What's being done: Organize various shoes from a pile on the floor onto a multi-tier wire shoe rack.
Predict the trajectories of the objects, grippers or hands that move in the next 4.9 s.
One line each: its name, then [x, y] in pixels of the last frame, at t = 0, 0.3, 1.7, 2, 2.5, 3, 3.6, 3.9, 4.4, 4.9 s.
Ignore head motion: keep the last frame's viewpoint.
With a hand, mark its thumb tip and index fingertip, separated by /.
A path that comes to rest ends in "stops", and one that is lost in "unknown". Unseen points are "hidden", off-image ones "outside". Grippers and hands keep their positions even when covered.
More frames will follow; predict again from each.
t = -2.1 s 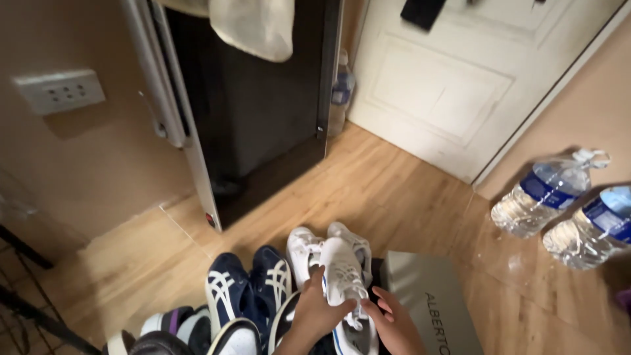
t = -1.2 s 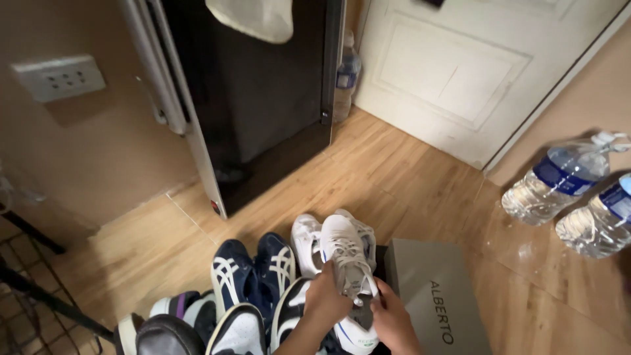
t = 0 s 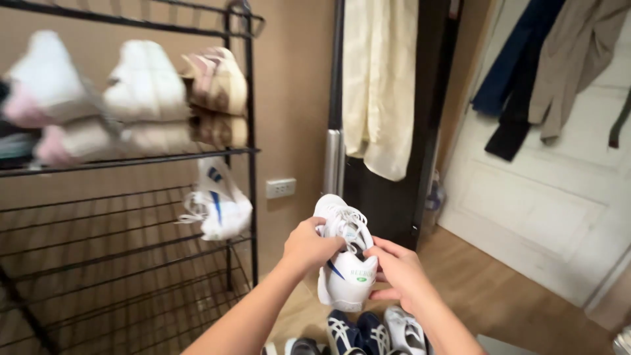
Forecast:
white Reebok sneaker with blue stripes: [345, 254] [300, 240] [218, 194] [220, 193] [224, 194] [222, 195] [220, 196] stops
left hand: [342, 244]/[322, 222] [296, 223]/[276, 201] [207, 179]/[199, 171] [208, 174]/[200, 170] [211, 175]/[200, 174] [214, 181]/[197, 178] [205, 187]/[193, 186] [203, 227]/[191, 223] [207, 232]/[199, 224] [215, 228]/[199, 220]
right hand: [368, 253]/[367, 241] [328, 231]/[324, 218] [232, 181]/[234, 173] [234, 178]/[235, 171] [243, 176]/[240, 174] [244, 182]/[236, 198] [243, 182]/[236, 196] [231, 214]/[241, 198] [211, 221]/[236, 191] [219, 220]/[248, 196]

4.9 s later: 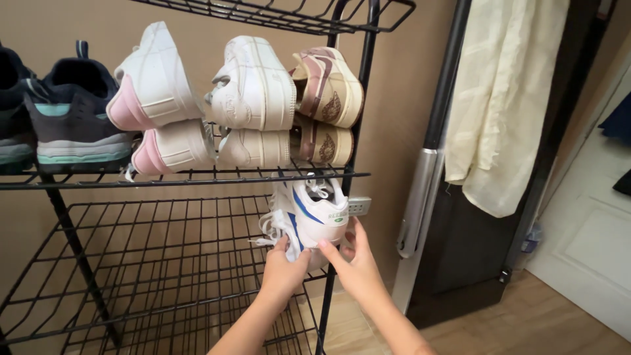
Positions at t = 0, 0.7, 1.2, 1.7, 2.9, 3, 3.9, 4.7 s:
white Reebok sneaker with blue stripes: [317, 210] [353, 198] stops
white Puma sneaker: hidden hidden outside outside outside outside outside [568, 277]
left hand: [309, 249]/[288, 235] [452, 279]/[425, 255] [556, 351]/[517, 322] outside outside outside outside [528, 285]/[475, 229]
right hand: [322, 244]/[353, 215] [455, 254]/[455, 241] [611, 346]/[600, 332] outside outside outside outside [591, 307]/[566, 275]

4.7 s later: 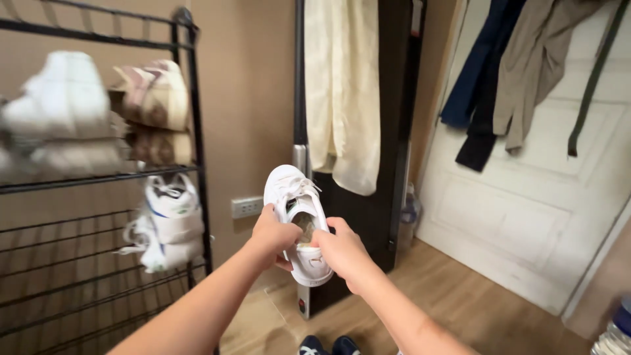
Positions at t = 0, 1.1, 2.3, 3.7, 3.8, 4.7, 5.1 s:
white Puma sneaker: [300, 223] [65, 274] outside [76, 239] [76, 241] [82, 236] [87, 239]
left hand: [296, 237]/[273, 204] [75, 304]/[89, 245] outside [69, 245]/[56, 217] [72, 244]/[61, 218] [85, 236]/[76, 234] [82, 249]/[72, 255]
right hand: [315, 240]/[321, 224] outside/[105, 257] outside [74, 276]/[107, 235] [76, 273]/[105, 234] [95, 274]/[128, 238] [89, 286]/[127, 245]

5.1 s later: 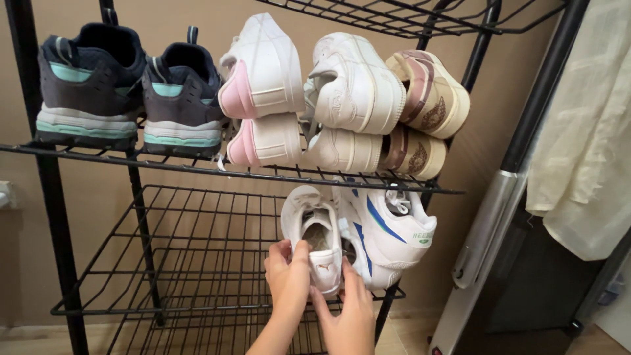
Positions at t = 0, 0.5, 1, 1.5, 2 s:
left hand: [302, 244]/[287, 242] [284, 255]/[286, 247] [301, 259]/[305, 246] [297, 261]/[283, 227] [301, 257]/[283, 232]
right hand: [312, 288]/[346, 257] [311, 288]/[351, 254] [322, 279]/[359, 257] [355, 278]/[360, 260] [352, 292]/[360, 258]

